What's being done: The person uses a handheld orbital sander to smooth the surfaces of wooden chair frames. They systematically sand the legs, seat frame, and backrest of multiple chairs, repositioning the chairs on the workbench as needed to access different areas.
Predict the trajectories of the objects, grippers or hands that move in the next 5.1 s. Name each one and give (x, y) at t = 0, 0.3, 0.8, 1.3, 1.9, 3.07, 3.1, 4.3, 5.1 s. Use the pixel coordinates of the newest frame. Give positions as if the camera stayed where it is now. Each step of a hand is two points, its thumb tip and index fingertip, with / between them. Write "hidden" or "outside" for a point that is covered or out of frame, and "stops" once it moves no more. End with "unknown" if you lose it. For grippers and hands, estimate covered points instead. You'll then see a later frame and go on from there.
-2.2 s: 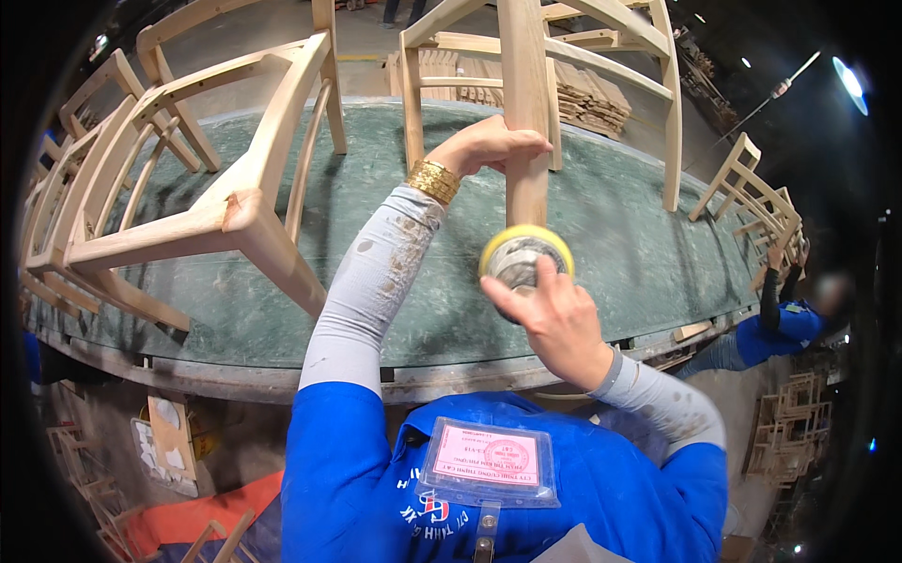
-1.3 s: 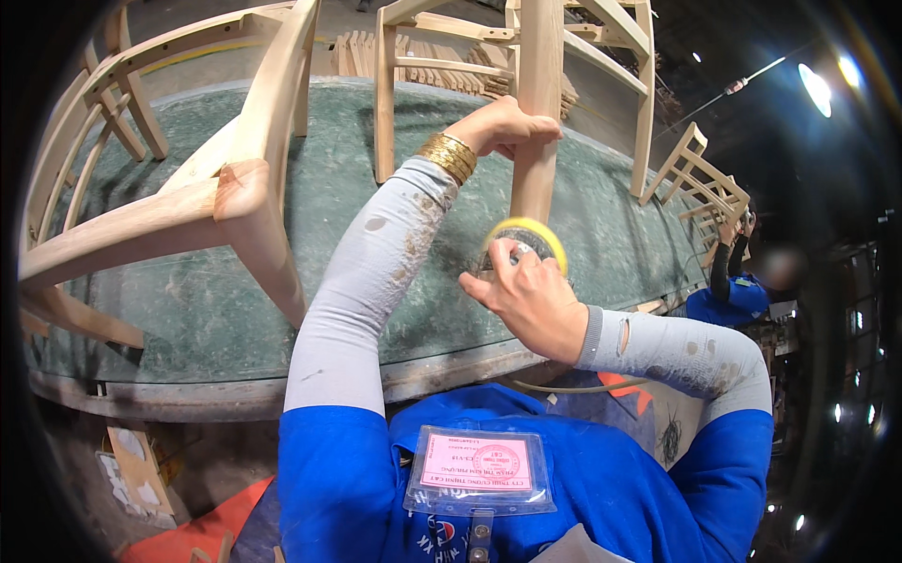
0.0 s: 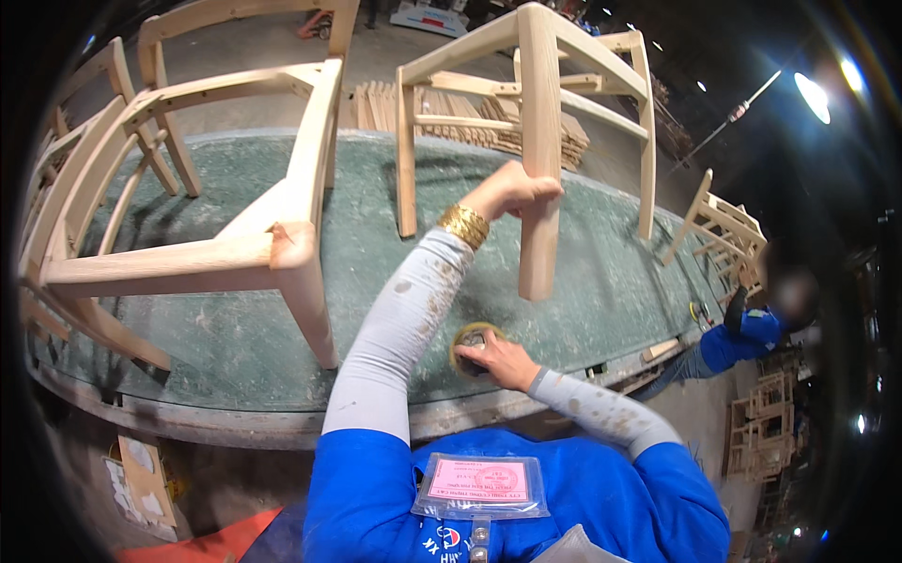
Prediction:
orbital sander with yellow pad: (475, 349) (455, 362) (465, 362) (465, 362) (465, 362) (732, 194) (734, 188) (739, 162) (743, 196)
wooden chair frame: (533, 113) (535, 109) (565, 144) (584, 160) (626, 144) (632, 156) (630, 154) (626, 148) (622, 156)
left hand: (566, 191)/(554, 193) (564, 205)/(551, 205) (524, 219)/(510, 200) (462, 194)/(450, 193) (542, 177)/(521, 153) (532, 203)/(526, 177) (531, 204)/(525, 177) (528, 193)/(523, 177) (520, 173)/(514, 161)
right hand: (486, 366)/(456, 350) (467, 372)/(455, 342) (528, 313)/(549, 294) (592, 352)/(592, 348) (634, 279)/(647, 267) (728, 197)/(751, 188) (731, 192)/(754, 183) (732, 164)/(757, 154) (741, 200)/(762, 195)

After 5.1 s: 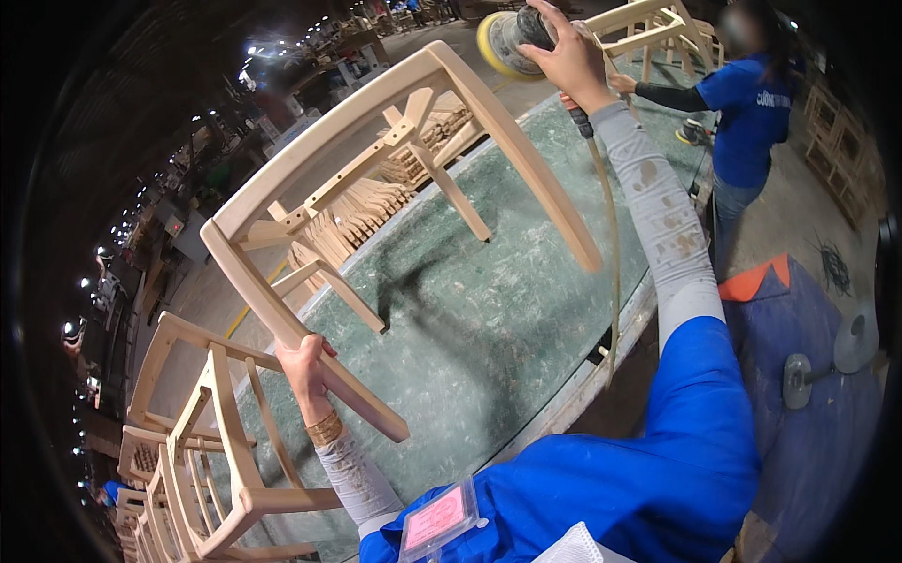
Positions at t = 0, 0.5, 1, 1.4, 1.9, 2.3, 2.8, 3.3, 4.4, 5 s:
orbital sander with yellow pad: (513, 42) (559, 167) (562, 187) (535, 160) (331, 177) (248, 210) (248, 196) (428, 277) (437, 443) (437, 443)
wooden chair frame: (381, 190) (381, 187) (384, 185) (363, 193) (309, 226) (281, 260) (260, 285) (282, 321) (358, 234) (424, 212)
left hand: (311, 338)/(305, 330) (313, 333)/(303, 323) (313, 335)/(304, 325) (312, 326)/(302, 321) (339, 343)/(335, 341) (351, 341)/(343, 339) (358, 347)/(346, 336) (330, 377)/(364, 337) (453, 387)/(427, 374) (527, 307)/(499, 284)
right hand: (525, 45)/(534, 4) (571, 182)/(578, 134) (571, 196)/(576, 145) (552, 168)/(549, 115) (370, 177)/(335, 125) (283, 197)/(238, 166) (277, 175)/(239, 135) (459, 265)/(452, 204) (583, 221)/(600, 207) (657, 157)/(651, 145)

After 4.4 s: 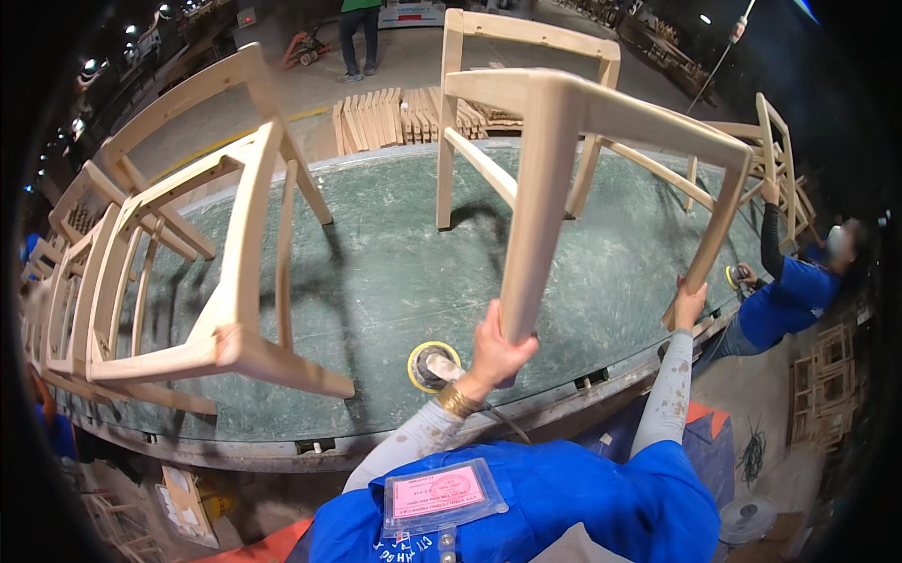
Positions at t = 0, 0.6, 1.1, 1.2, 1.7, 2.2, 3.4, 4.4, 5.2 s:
orbital sander with yellow pad: (435, 367) (435, 367) (435, 367) (435, 367) (435, 367) (435, 367) (448, 368) (476, 328) (449, 387)
wooden chair frame: (571, 141) (654, 181) (769, 185) stops
wooden chair frame with brown corner patch: (197, 253) (197, 253) (197, 253) (187, 263) (222, 282) (249, 233) (276, 145) (272, 144) (276, 138)
left hand: (537, 332)/(517, 304) (615, 305)/(606, 271) (320, 377)/(303, 375) (321, 346)/(298, 341) (352, 420)/(328, 404) (243, 411)/(246, 401) (109, 208)/(131, 217) (111, 211)/(131, 219) (114, 225)/(146, 205)
right hand: (679, 274)/(695, 274) (759, 278)/(758, 267) (474, 196)/(462, 192) (399, 180)/(386, 179) (341, 109)/(321, 130) (487, 138)/(491, 112) (442, 379)/(442, 342) (470, 353)/(495, 308) (461, 390)/(454, 346)

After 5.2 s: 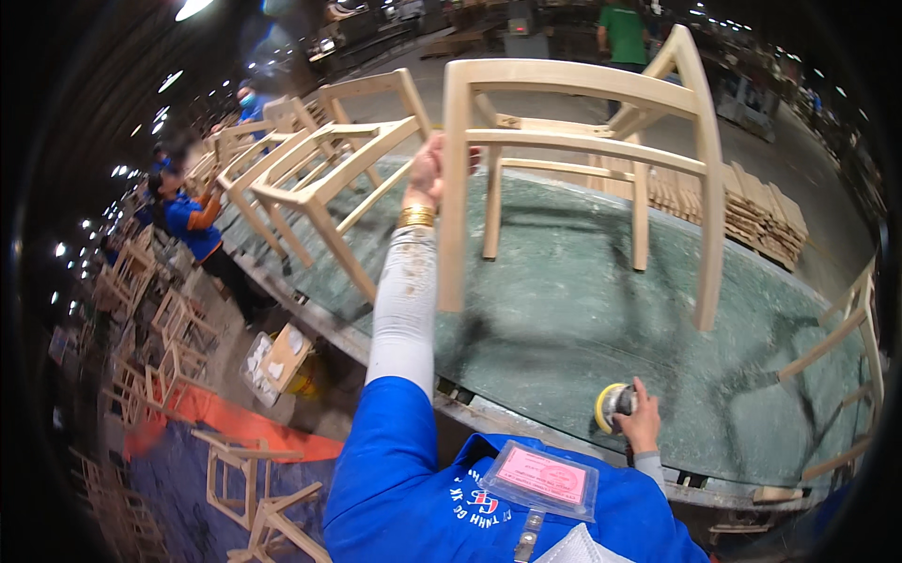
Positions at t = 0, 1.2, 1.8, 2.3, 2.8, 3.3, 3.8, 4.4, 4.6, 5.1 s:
orbital sander with yellow pad: (616, 408) (555, 385) (555, 385) (562, 386) (642, 316) (792, 211) (798, 225) (792, 205) (801, 202) (797, 176)
wooden chair frame with brown corner patch: (578, 148) (605, 185) (639, 161) (654, 149) (656, 151) (655, 172) (656, 175) (654, 171) (661, 169) (655, 176)
left hand: (432, 128)/(467, 134) (504, 241)/(486, 229) (492, 186)/(481, 177) (526, 152)/(509, 140) (524, 176)/(507, 162) (517, 221)/(504, 200) (518, 223)/(507, 202) (515, 220)/(507, 199) (518, 216)/(507, 195) (511, 202)/(503, 181)
right hand: (620, 417)/(638, 378) (557, 409)/(586, 378) (701, 345)/(709, 333) (537, 379)/(550, 357) (636, 342)/(672, 305) (795, 221)/(821, 188) (799, 236)/(826, 201) (794, 214)/(820, 179) (803, 206)/(828, 172) (790, 185)/(811, 146)

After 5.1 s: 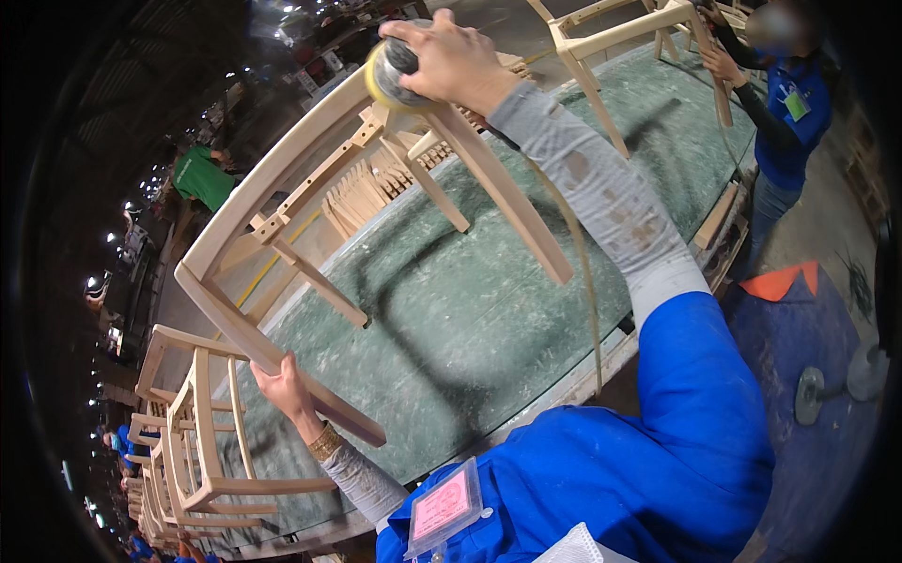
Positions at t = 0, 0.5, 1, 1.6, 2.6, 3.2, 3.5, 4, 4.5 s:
orbital sander with yellow pad: (400, 73) (489, 266) (393, 401) (427, 413) (208, 311) (196, 302) (167, 299) (458, 311) (454, 340)
wooden chair frame with brown corner patch: (338, 211) (307, 216) (292, 252) (255, 280) (250, 301) (259, 307) (269, 305) (262, 311) (261, 309)
left hand: (285, 356)/(267, 349) (250, 338)/(274, 320) (253, 309)/(273, 292) (246, 294)/(267, 272) (336, 350)/(298, 315) (333, 356)/(309, 321) (342, 362)/(327, 328) (289, 357)/(319, 315) (328, 382)/(330, 323)
right hand: (405, 86)/(387, 37) (509, 272)/(491, 208) (438, 396)/(396, 356) (456, 416)/(433, 376) (227, 301)/(174, 295) (206, 286)/(201, 291) (176, 291)/(166, 287) (474, 311)/(457, 253) (473, 336)/(458, 292)

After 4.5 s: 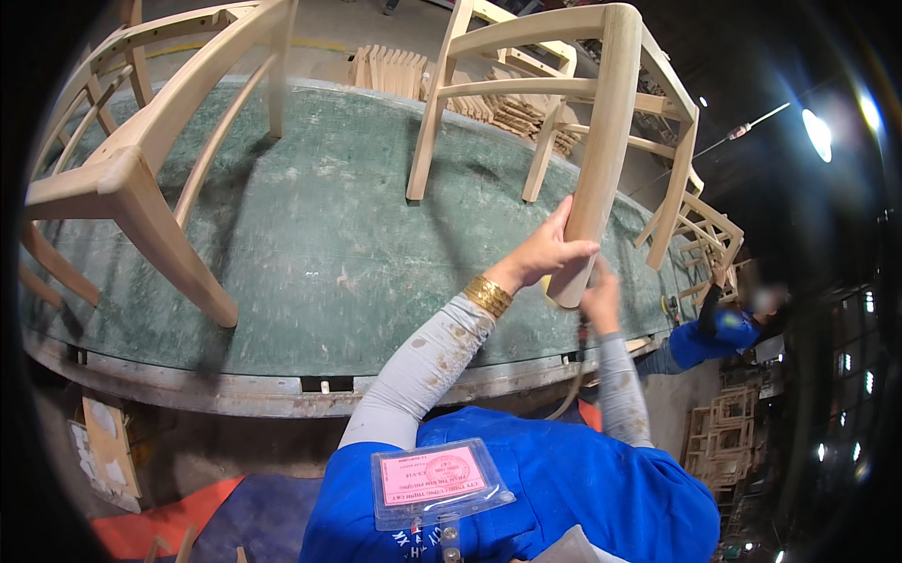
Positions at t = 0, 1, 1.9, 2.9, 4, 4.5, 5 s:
orbital sander with yellow pad: (581, 281) (569, 96) (456, 335) (440, 325) stops
wooden chair frame with brown corner patch: (564, 113) (536, 101) (660, 158) (662, 190) (641, 211) stops
wooden chair frame: (148, 127) (148, 127) (148, 127) (148, 127) (145, 134) (176, 152) (176, 59)
left hand: (597, 239)/(590, 196) (606, 244)/(594, 188) (562, 283)/(541, 251) (598, 292)/(588, 270) (236, 319)/(203, 306) (144, 449)/(115, 424) unknown
right hand: (573, 288)/(594, 256) (590, 96)/(552, 69) (467, 317)/(471, 284) (681, 277)/(680, 274) (467, 83)/(439, 70) (424, 35)/(379, 42) (422, 230)/(431, 212)

